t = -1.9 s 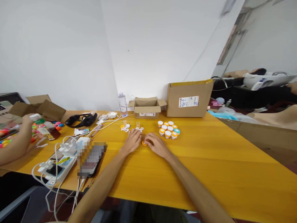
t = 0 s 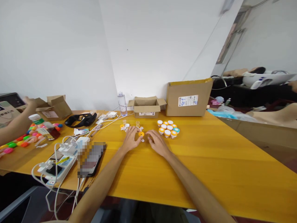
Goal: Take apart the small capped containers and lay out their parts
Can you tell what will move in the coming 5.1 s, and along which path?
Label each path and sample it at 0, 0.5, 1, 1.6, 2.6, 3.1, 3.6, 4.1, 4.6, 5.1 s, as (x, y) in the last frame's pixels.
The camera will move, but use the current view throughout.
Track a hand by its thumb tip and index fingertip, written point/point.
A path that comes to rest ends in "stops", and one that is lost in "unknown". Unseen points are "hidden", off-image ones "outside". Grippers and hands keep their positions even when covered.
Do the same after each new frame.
small white cap insert: (142, 140) (145, 141) (144, 140) (144, 140) (143, 133) (141, 133) (141, 133) (144, 133) (143, 132) (142, 132)
left hand: (141, 136)/(141, 135) (141, 140)/(140, 138) (146, 142)/(145, 142) (145, 141)/(145, 142) (137, 133)/(138, 135) (138, 135)/(138, 135) (141, 137)/(141, 135) (142, 140)/(142, 139) (139, 137)/(141, 133) (138, 136)/(139, 137)
right hand: (149, 138)/(143, 136) (145, 140)/(143, 143) (145, 139)/(144, 142) (146, 140)/(145, 142) (144, 135)/(143, 136) (143, 132)/(141, 135) (142, 132)/(141, 135) (146, 133)/(143, 133) stops

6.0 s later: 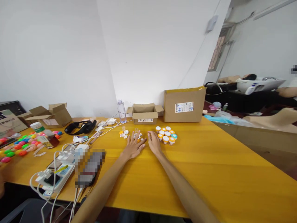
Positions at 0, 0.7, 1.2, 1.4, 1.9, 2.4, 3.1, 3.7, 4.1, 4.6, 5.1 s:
bunch of small capped containers: (166, 135) (169, 135) (173, 136) (176, 137) (179, 137) (180, 138) stops
left hand: (144, 145)/(146, 140) (144, 139)/(145, 134) (145, 138)/(145, 133) (144, 138)/(145, 132) (144, 143)/(145, 136) (144, 145)/(145, 136) (145, 143)/(145, 140) (145, 146)/(144, 141) (145, 144)/(143, 141) (142, 140)/(142, 141) (142, 138)/(141, 142)
right hand: (148, 134)/(144, 132) (149, 132)/(146, 127) (162, 135)/(159, 134) (166, 137)/(161, 135) (166, 139)/(160, 135) (161, 140)/(159, 138) (142, 146)/(143, 138) (143, 141)/(144, 144) stops

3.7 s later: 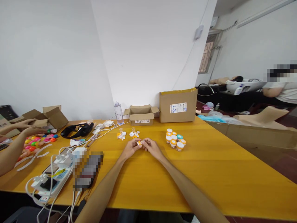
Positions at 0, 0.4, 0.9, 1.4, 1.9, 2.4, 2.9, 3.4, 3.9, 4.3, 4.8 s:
small clear container cup: (143, 144) (143, 144) (143, 145) (144, 145) hidden hidden hidden (145, 144) (149, 141) (148, 144) (149, 132)
orange ring cap: (140, 143) (139, 143) (138, 142) (138, 143) (138, 144) (138, 144) (138, 144) (137, 144) (134, 140) (134, 140) (136, 141)
left hand: (143, 146)/(142, 142) (142, 145)/(141, 142) (140, 140)/(139, 142) (139, 139)/(138, 143) (139, 139)/(138, 143) (139, 139)/(139, 144) (140, 139)/(138, 144) (139, 139)/(138, 144) (135, 136)/(135, 140) (134, 135)/(135, 140) (137, 137)/(137, 141)
right hand: (141, 142)/(141, 145) (141, 142)/(140, 144) (140, 144)/(140, 141) (139, 144)/(140, 143) (139, 145)/(140, 144) (139, 144)/(140, 145) (138, 146)/(140, 145) (139, 146)/(141, 144) (144, 142)/(146, 141) (146, 146)/(145, 143) (146, 134)/(146, 132)

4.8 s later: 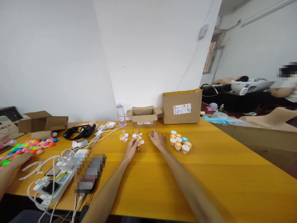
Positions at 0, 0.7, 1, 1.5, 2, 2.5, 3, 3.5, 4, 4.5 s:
white plastic cap insert: (142, 142) (144, 144) (145, 146) (146, 146) (147, 145) (148, 145) (149, 143) (148, 143) (145, 146) (144, 145)
left hand: (140, 139)/(140, 143) (146, 147)/(141, 143) (147, 149)/(143, 145) (147, 149)/(144, 145) (146, 147)/(144, 145) (146, 147)/(143, 145) (145, 150)/(143, 145) (144, 151)/(144, 145) (145, 146)/(145, 147) (144, 145)/(144, 145)
right hand: (149, 136)/(149, 133) (145, 144)/(144, 142) (144, 145)/(144, 146) (143, 147)/(143, 146) (144, 147)/(144, 145) (145, 146)/(144, 144) (147, 145)/(146, 141) (145, 145)/(144, 143) (143, 148)/(143, 145) (144, 146)/(143, 147)

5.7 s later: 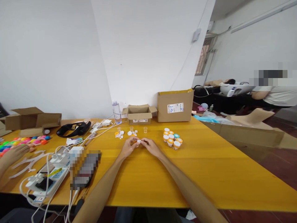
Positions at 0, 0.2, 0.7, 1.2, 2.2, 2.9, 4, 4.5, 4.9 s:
right hand: (139, 142)/(140, 145) (139, 141)/(140, 146) (139, 141)/(142, 147) (140, 141)/(142, 147) (143, 136)/(142, 143) (141, 139)/(142, 146) (143, 141)/(142, 136) (139, 141)/(140, 146) (139, 141)/(140, 146)

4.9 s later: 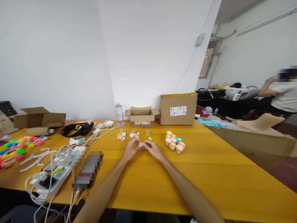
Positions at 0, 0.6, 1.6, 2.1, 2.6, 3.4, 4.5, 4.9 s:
orange ring cap: (137, 146) hidden (137, 146) (136, 142) (135, 139) stops
left hand: (141, 146)/(141, 144) (142, 147)/(142, 145) (143, 145)/(143, 147) (142, 144)/(143, 147) (143, 145)/(144, 148) (144, 145)/(145, 147) stops

